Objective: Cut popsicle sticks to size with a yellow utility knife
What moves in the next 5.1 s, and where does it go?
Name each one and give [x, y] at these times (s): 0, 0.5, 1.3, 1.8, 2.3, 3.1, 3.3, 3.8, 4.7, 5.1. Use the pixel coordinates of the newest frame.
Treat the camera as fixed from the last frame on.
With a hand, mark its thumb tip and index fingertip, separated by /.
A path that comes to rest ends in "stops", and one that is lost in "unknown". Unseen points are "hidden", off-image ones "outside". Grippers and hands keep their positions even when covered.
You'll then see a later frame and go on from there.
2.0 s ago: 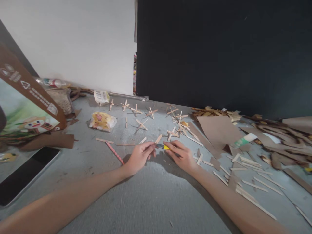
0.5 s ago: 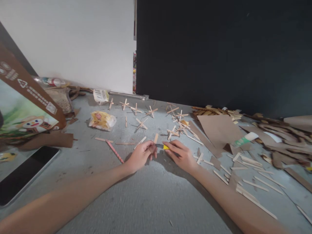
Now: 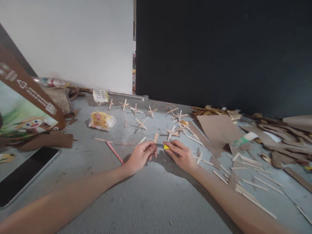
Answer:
yellow utility knife: [166, 148] [166, 147] [166, 148] [167, 151] [167, 149] [166, 148] [166, 147] [166, 146] [169, 143] [174, 153]
left hand: [158, 144]/[156, 152] [158, 144]/[156, 152] [159, 145]/[155, 155] [160, 149]/[156, 157] [159, 148]/[154, 156] [159, 145]/[154, 153] [158, 145]/[154, 153] [159, 144]/[154, 153] [159, 146]/[157, 153] [161, 151]/[158, 159]
right hand: [168, 150]/[161, 144] [168, 150]/[161, 143] [168, 150]/[161, 144] [168, 152]/[162, 146] [169, 151]/[161, 144] [168, 150]/[160, 144] [168, 149]/[160, 143] [169, 148]/[163, 141] [170, 146]/[166, 138] [167, 151]/[167, 150]

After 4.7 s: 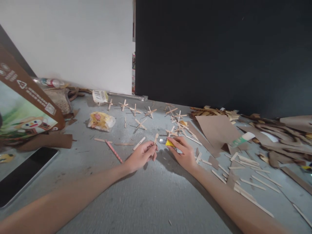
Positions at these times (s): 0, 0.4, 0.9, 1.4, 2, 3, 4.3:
yellow utility knife: [169, 143] [174, 153] [171, 162] [174, 162] [173, 147] [172, 161] [168, 152]
wooden popsicle stick: [156, 141] [159, 145] [161, 156] [161, 148] [154, 142] [162, 152] [154, 141]
left hand: [159, 146]/[156, 153] [160, 151]/[157, 159] [161, 159]/[160, 164] [160, 153]/[156, 161] [158, 145]/[156, 148] [162, 157]/[159, 161] [157, 145]/[155, 145]
right hand: [170, 146]/[165, 138] [167, 151]/[166, 150] [163, 155]/[165, 161] [165, 154]/[166, 159] [167, 149]/[168, 140] [166, 157]/[162, 157] [168, 152]/[166, 144]

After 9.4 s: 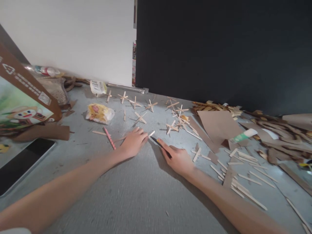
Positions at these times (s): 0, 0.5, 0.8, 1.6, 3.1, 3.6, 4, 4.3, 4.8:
left hand: [148, 138]/[144, 142] [148, 138]/[145, 141] [148, 139]/[145, 142] [147, 136]/[144, 142] [148, 138]/[145, 142] [148, 138]/[145, 142] [147, 138]/[144, 142] [147, 138]/[153, 135] [147, 139]/[151, 137]

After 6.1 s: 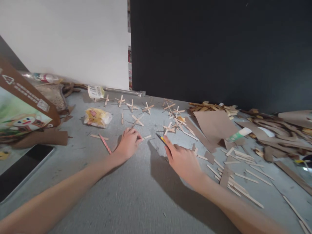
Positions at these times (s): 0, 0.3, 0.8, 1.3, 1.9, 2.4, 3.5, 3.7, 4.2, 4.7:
yellow utility knife: [164, 141] [164, 139] [160, 145] [160, 148] [164, 146] [166, 145] [163, 147] [162, 147] [161, 150] [161, 151]
wooden popsicle stick: [145, 138] [145, 141] [151, 135] [151, 134] [145, 133] [150, 137] [150, 145] stops
left hand: [141, 139]/[141, 141] [141, 139]/[140, 142] [150, 140]/[150, 140] [150, 141]/[150, 140] [147, 138]/[146, 138] [150, 143]/[150, 140] [148, 147]/[147, 149] [149, 149]/[153, 143] [149, 151]/[153, 145] [149, 151]/[153, 145]
right hand: [168, 149]/[164, 137] [169, 146]/[165, 137] [160, 148]/[159, 143] [159, 151]/[159, 150] [162, 148]/[161, 145] [166, 148]/[161, 142] [165, 150]/[161, 146] [165, 150]/[159, 145] [165, 153]/[157, 147] [165, 154]/[156, 148]

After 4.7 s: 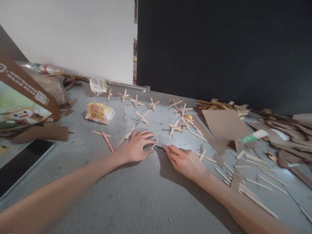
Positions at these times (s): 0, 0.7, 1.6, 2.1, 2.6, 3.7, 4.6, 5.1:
yellow utility knife: [166, 150] [163, 152] [163, 150] [164, 151] [164, 151] [164, 152] [164, 152] [173, 156]
wooden popsicle stick: [154, 146] [154, 146] [152, 145] [150, 144] [145, 141] [146, 143] [146, 143] hidden
short popsicle stick piece: [120, 143] [120, 143] [120, 143] [120, 143] [120, 143] [120, 143] [124, 142] [137, 190]
left hand: [153, 150]/[158, 144] [153, 151]/[157, 145] [150, 151]/[156, 141] [152, 147]/[155, 137] [148, 137]/[150, 131] [147, 136]/[150, 135] [114, 148]/[119, 151] [117, 223]/[139, 201]
right hand: [170, 154]/[161, 147] [171, 159]/[161, 150] [166, 155]/[160, 147] [165, 152]/[160, 147] [164, 152]/[161, 148] [165, 153]/[161, 149] [164, 153]/[161, 148] [129, 152]/[131, 152]

